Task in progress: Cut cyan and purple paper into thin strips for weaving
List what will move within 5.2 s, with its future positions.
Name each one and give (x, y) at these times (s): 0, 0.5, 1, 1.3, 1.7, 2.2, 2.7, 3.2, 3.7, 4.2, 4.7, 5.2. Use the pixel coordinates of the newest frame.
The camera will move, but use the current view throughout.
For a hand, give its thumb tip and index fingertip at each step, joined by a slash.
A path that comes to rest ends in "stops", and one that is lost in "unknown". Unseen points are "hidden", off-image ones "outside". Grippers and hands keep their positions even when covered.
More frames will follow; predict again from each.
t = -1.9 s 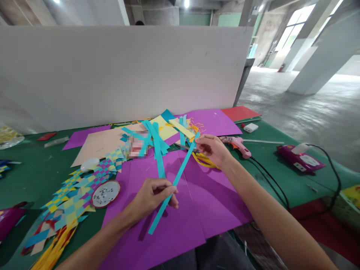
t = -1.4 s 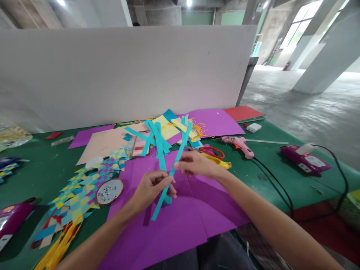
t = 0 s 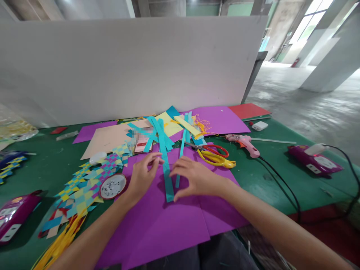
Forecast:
wide cyan paper strip: (166, 167) (179, 156) (165, 138) (158, 143) (156, 140) (161, 188) (158, 159) (140, 151) (155, 162) (154, 168) (154, 170) (157, 167)
scissors with red and yellow handles: (206, 151) (206, 151) (206, 151) (206, 151) (206, 151) (206, 151) (206, 151) (206, 151) (206, 151) (201, 149) (211, 135) (225, 126)
left hand: (161, 159)/(163, 155) (160, 164)/(167, 156) (161, 158)/(160, 157) (163, 158)/(163, 152) (163, 161)/(166, 153) (163, 170)/(174, 165) (161, 161)/(146, 161) (149, 152)/(138, 147) (161, 163)/(160, 162) (164, 168)/(164, 168) stops
right hand: (175, 192)/(174, 176) (195, 146)/(194, 154) (187, 149)/(185, 147) (172, 174)/(173, 175) (173, 172)/(173, 173) (189, 147)/(184, 144) (170, 175)/(175, 177) (185, 161)/(184, 164) (194, 149)/(194, 153) (206, 153)/(204, 147) (206, 144)/(212, 132) (226, 133)/(232, 121)

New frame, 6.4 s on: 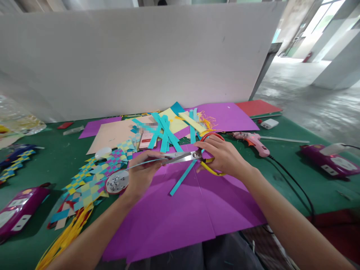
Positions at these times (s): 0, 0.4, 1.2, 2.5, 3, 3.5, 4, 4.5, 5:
wide cyan paper strip: (155, 160) (154, 162) (155, 160) (154, 159) (151, 162) (152, 161) (151, 154) (153, 159) (153, 159)
right hand: (196, 167)/(195, 146) (196, 165)/(194, 150) (200, 159)/(194, 144) (196, 172)/(192, 151) (193, 175)/(190, 151) (194, 175)/(191, 153) (198, 169)/(195, 149) (195, 174)/(191, 151) (195, 174)/(192, 153)

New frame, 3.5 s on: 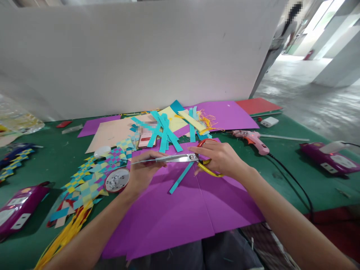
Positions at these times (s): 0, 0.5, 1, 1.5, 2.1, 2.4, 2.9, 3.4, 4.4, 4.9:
wide cyan paper strip: (151, 160) (149, 153) (151, 157) (152, 157) (151, 154) (152, 157) (154, 158) (163, 154) (159, 154) (158, 156)
left hand: (167, 162)/(165, 160) (166, 158)/(165, 153) (165, 158)/(165, 159) (165, 159)/(165, 157) (163, 155)/(160, 155) (165, 158)/(163, 158) (166, 158)/(163, 159) (164, 155)/(163, 156) (165, 156)/(164, 158) (167, 158)/(166, 160)
right hand: (194, 173)/(191, 151) (197, 167)/(194, 147) (195, 173)/(191, 149) (194, 172)/(191, 151) (198, 167)/(195, 148) (195, 172)/(192, 150) (193, 174)/(191, 153) (196, 163)/(195, 150) (192, 171)/(191, 153) (190, 171)/(190, 155)

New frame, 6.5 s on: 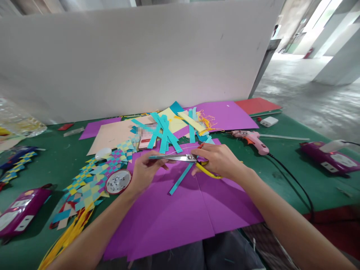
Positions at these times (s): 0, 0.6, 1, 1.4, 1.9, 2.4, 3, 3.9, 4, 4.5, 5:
wide cyan paper strip: (161, 157) (173, 161) (185, 157) (180, 161) (141, 145) (148, 142) (162, 159) (170, 149) (169, 148) (158, 158) (150, 157)
scissors with red and yellow handles: (193, 158) (193, 154) (198, 148) (193, 154) (197, 149) (206, 142) (209, 146) stops
left hand: (167, 159)/(167, 160) (171, 162)/(170, 162) (157, 149)/(156, 150) (170, 157)/(169, 160) (134, 140)/(135, 147) (145, 142)/(144, 143) (166, 163)/(166, 158) (160, 156)/(159, 156) (164, 158)/(165, 156) (173, 169)/(175, 163) (171, 167)/(171, 160)
right hand: (191, 173)/(192, 155) (189, 166)/(190, 149) (198, 161)/(194, 152) (191, 169)/(186, 156) (196, 159)/(191, 149) (211, 146)/(210, 141) (193, 146)/(190, 156) (183, 161)/(188, 169) (182, 163)/(186, 172) (179, 170)/(183, 176) (187, 157)/(182, 156)

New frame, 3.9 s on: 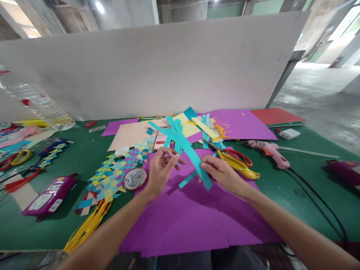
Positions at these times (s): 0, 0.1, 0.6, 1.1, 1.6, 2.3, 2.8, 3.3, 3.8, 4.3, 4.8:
wide cyan paper strip: (188, 151) (187, 151) (177, 159) (170, 157) (178, 160) (171, 158) (167, 157) (158, 152) (160, 152) (157, 162) (156, 163)
left hand: (180, 157)/(179, 157) (183, 160)/(183, 158) (192, 171)/(193, 166) (189, 169)/(189, 163) (192, 175)/(193, 169) (191, 169)/(189, 160) (188, 165)/(186, 161) (178, 156)/(177, 155) (181, 160)/(179, 152) (188, 169)/(185, 161) (187, 167)/(183, 158)
right hand: (200, 164)/(205, 174) (200, 166)/(202, 175) (196, 173)/(199, 180) (204, 161)/(199, 160) (202, 165)/(202, 173) (201, 173)/(191, 165) (199, 173)/(189, 168) (202, 166)/(200, 166) (204, 168)/(200, 165) (199, 172)/(195, 168) (197, 171)/(196, 168)

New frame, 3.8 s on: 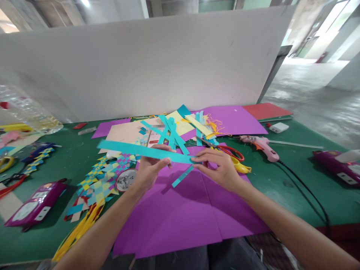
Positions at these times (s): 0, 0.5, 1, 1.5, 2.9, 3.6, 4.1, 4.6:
wide cyan paper strip: (150, 152) (148, 162) (146, 164) (147, 167) (164, 218) (169, 210) (169, 215) (168, 217)
left hand: (172, 159)/(170, 152) (180, 168)/(177, 160) (178, 166)/(175, 157) (180, 168)/(177, 160) (194, 175)/(189, 181) (190, 167)/(191, 181) (193, 172)/(195, 185) (200, 182)/(195, 196)
right hand: (195, 167)/(191, 163) (190, 170)/(186, 166) (189, 169)/(188, 167) (190, 168)/(190, 168) (190, 167)/(196, 172) (193, 163)/(193, 169) (191, 166)/(194, 171) (190, 166)/(197, 171)

